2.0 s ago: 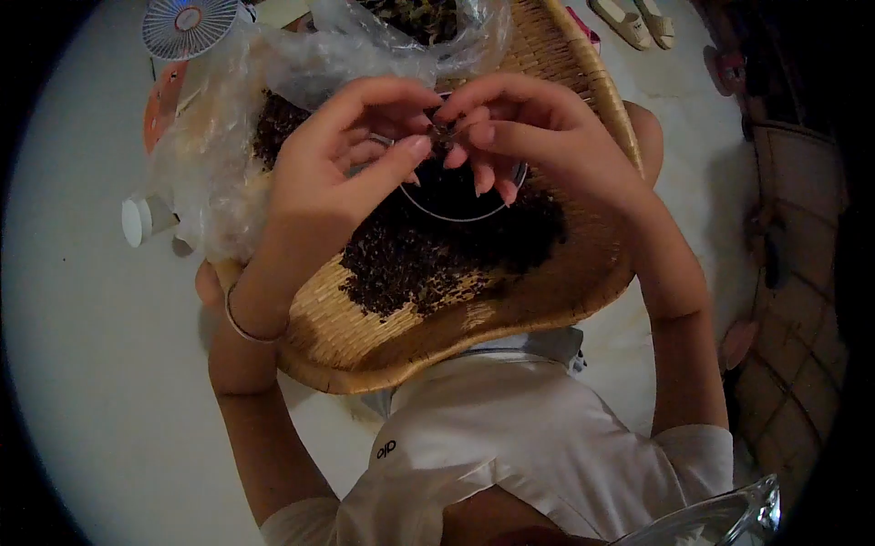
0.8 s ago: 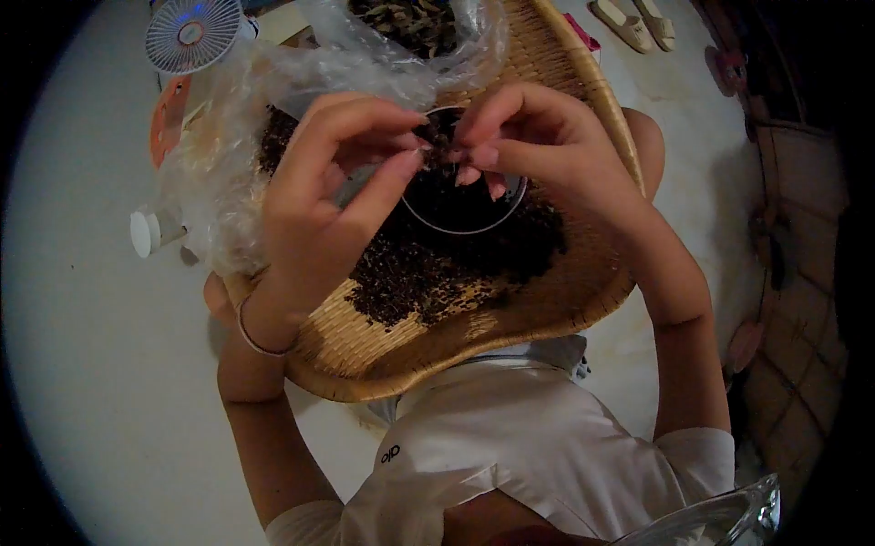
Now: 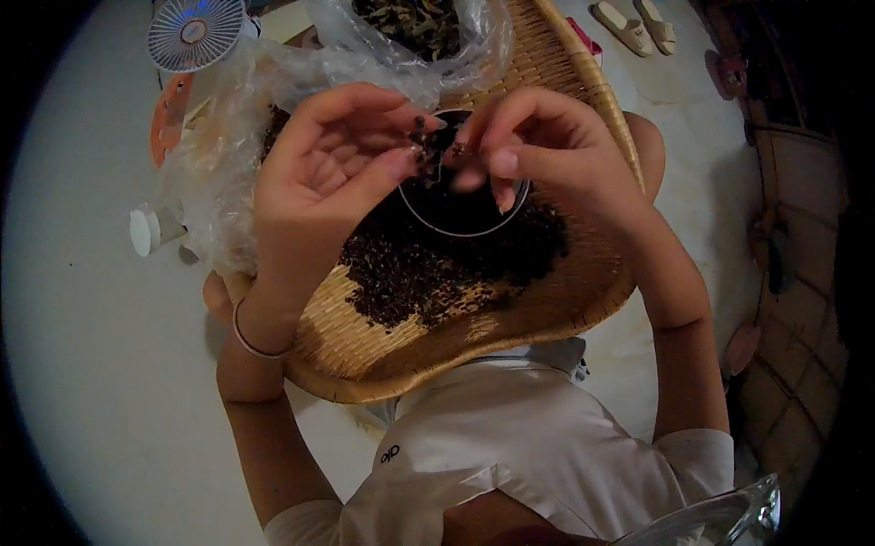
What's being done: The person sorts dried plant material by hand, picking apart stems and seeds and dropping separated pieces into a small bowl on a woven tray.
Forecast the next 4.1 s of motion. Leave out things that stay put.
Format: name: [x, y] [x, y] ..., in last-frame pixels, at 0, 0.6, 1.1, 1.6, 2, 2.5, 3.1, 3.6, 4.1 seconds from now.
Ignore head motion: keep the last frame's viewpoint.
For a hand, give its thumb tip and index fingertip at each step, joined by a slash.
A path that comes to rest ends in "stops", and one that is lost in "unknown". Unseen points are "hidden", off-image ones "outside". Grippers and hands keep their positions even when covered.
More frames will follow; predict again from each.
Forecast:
small cluster of dried stems and seeds: [431, 154] [427, 153] [435, 156] [436, 158] [434, 157] [436, 156] [436, 155] [452, 152] [454, 152]
left hand: [406, 159]/[392, 93] [395, 161]/[376, 93] [402, 156]/[410, 117] [408, 156]/[422, 117] [403, 155]/[421, 118] [402, 150]/[428, 115] [404, 153]/[423, 114] [403, 158]/[406, 99] [414, 170]/[418, 129]
right hand: [501, 154]/[486, 145] [500, 163]/[455, 136] [464, 187]/[444, 182] [468, 189]/[448, 186] [465, 187]/[443, 186] [465, 180]/[439, 185] [470, 164]/[441, 170] [473, 159]/[449, 155] [476, 159]/[453, 152]

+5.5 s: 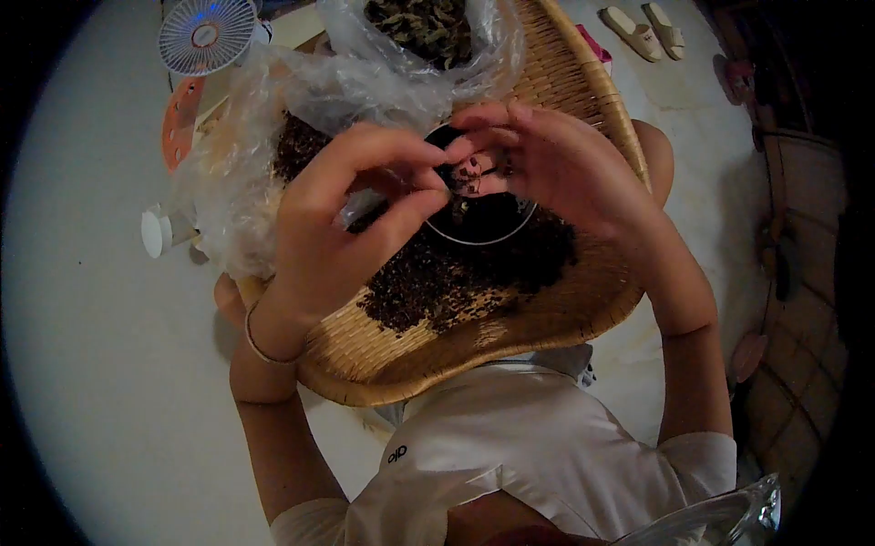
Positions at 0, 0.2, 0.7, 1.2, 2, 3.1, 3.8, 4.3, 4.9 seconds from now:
small cluster of dried stems and seeds: [463, 182] [459, 184] [222, 179] hidden hidden hidden hidden hidden hidden
left hand: [429, 196]/[432, 152] [428, 197]/[431, 153] [214, 206]/[204, 181] [241, 220]/[240, 205] [384, 250]/[368, 241] [383, 278]/[378, 271] [411, 346]/[409, 331] [392, 348]/[391, 330] [391, 347]/[388, 333]
right hand: [515, 108]/[461, 121] [530, 84]/[442, 133] [473, 70]/[400, 143] [273, 141]/[277, 140] [545, 383]/[541, 374] [555, 364]/[551, 362] [454, 365]/[435, 326] [476, 358]/[448, 324] [468, 360]/[458, 357]

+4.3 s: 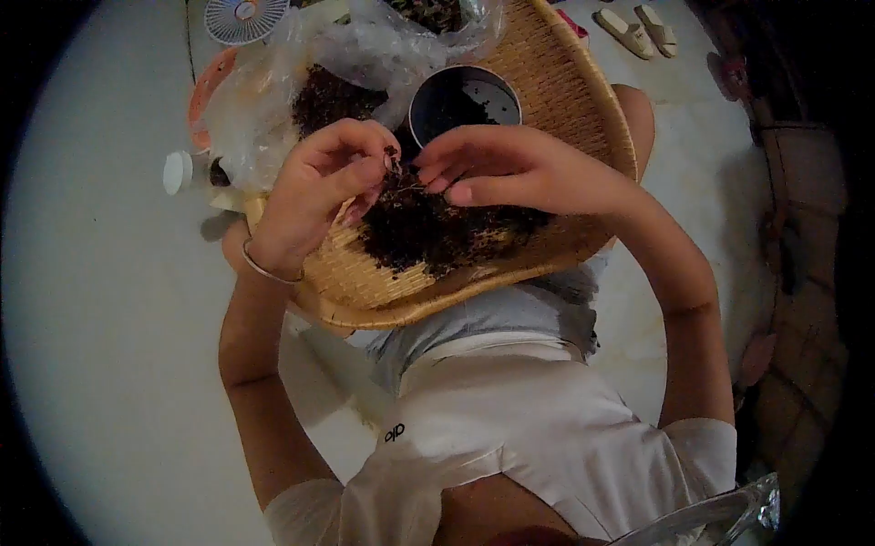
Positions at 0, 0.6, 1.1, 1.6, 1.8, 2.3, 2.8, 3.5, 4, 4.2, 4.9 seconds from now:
tangled sprig of dried stems and seeds: [402, 173] [410, 162] [421, 155] [433, 117] [449, 95] [449, 76] [444, 79] [446, 73] [448, 74] [447, 72] [434, 74]
left hand: [377, 164]/[378, 158] [376, 155]/[375, 148] [387, 142]/[395, 137] [394, 97]/[429, 105] [425, 70]/[451, 99] [434, 72]/[442, 83] [426, 73]/[432, 79] [430, 61]/[442, 78] [429, 62]/[444, 78] [429, 63]/[443, 78] [418, 51]/[450, 80]
right hand: [457, 196]/[432, 174] [446, 173]/[439, 188] [457, 164]/[447, 179] [469, 102]/[459, 122] [470, 75]/[470, 95] [463, 54]/[463, 81] [462, 79]/[456, 87] [455, 83]/[454, 89] [455, 84]/[460, 81] [459, 84]/[456, 73] [473, 70]/[457, 63]

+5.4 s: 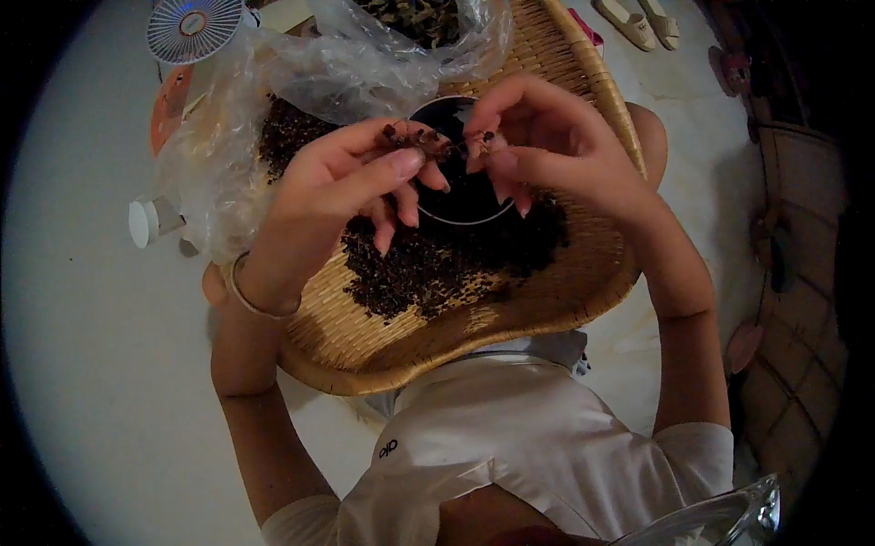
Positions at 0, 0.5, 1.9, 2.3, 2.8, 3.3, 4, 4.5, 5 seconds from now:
tangled sprig of dried stems and seeds: [421, 142] [435, 157] [432, 155] [439, 162] [441, 166] [436, 167] [447, 168] [442, 167] [435, 161]
left hand: [411, 151]/[432, 142] [429, 172]/[438, 151] [428, 173]/[433, 148] unknown
right hand: [496, 158]/[472, 125] [477, 149]/[474, 168] [474, 149]/[465, 167] [470, 147]/[463, 159] [470, 156]/[463, 158] [463, 164]/[457, 151] [464, 160]/[459, 143] [464, 171]/[456, 150] [465, 156]/[446, 141]

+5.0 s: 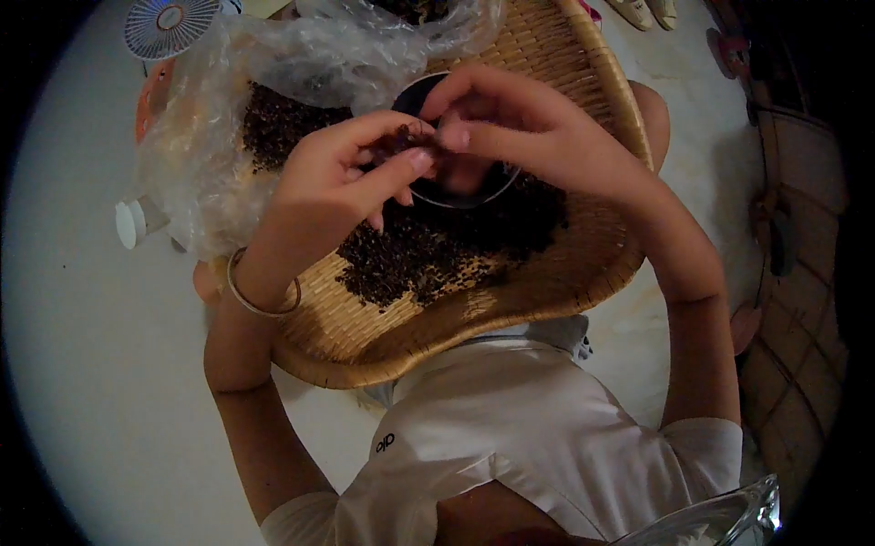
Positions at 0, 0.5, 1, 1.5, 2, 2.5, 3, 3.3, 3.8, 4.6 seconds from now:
tangled sprig of dried stems and seeds: [422, 141] [424, 141] [449, 133] [455, 146] [459, 145] [451, 155] [450, 149] [449, 150] [452, 151] [476, 137]
left hand: [425, 159]/[430, 143] [414, 133]/[442, 143] [415, 133]/[430, 116] [419, 145]/[428, 134] [426, 150]/[434, 136] [429, 160]/[433, 149] [434, 165]/[440, 149] [430, 162]/[439, 150] [437, 165]/[442, 158] [419, 145]/[447, 150]
right hand: [455, 133]/[434, 118] [456, 137]/[434, 123] [466, 117]/[454, 124] [460, 133]/[453, 148] [465, 127]/[451, 142] [456, 141]/[458, 153] [459, 133]/[453, 137] [465, 133]/[450, 145] [464, 138]/[457, 145] [473, 115]/[468, 124]

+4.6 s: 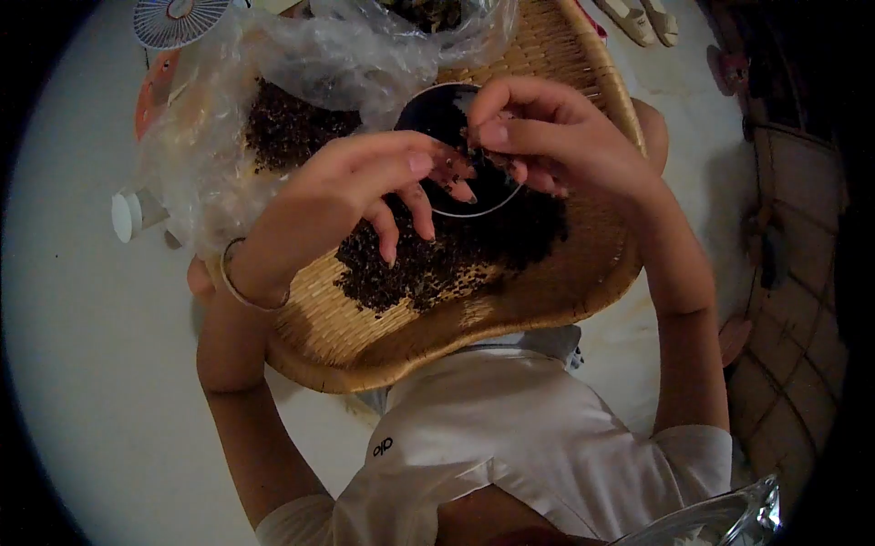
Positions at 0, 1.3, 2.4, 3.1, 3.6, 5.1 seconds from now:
tangled sprig of dried stems and seeds: [485, 152] [439, 128] [434, 135] [429, 155] [408, 134] hidden
left hand: [431, 156]/[456, 162] [392, 136]/[406, 114] [419, 150]/[417, 130] [423, 163]/[430, 139] [404, 137]/[407, 113] [259, 129]/[253, 108]
right hand: [485, 130]/[478, 139] [503, 137]/[445, 114] [486, 93]/[439, 130] [505, 59]/[421, 111] [493, 133]/[429, 129] [495, 206]/[463, 185]

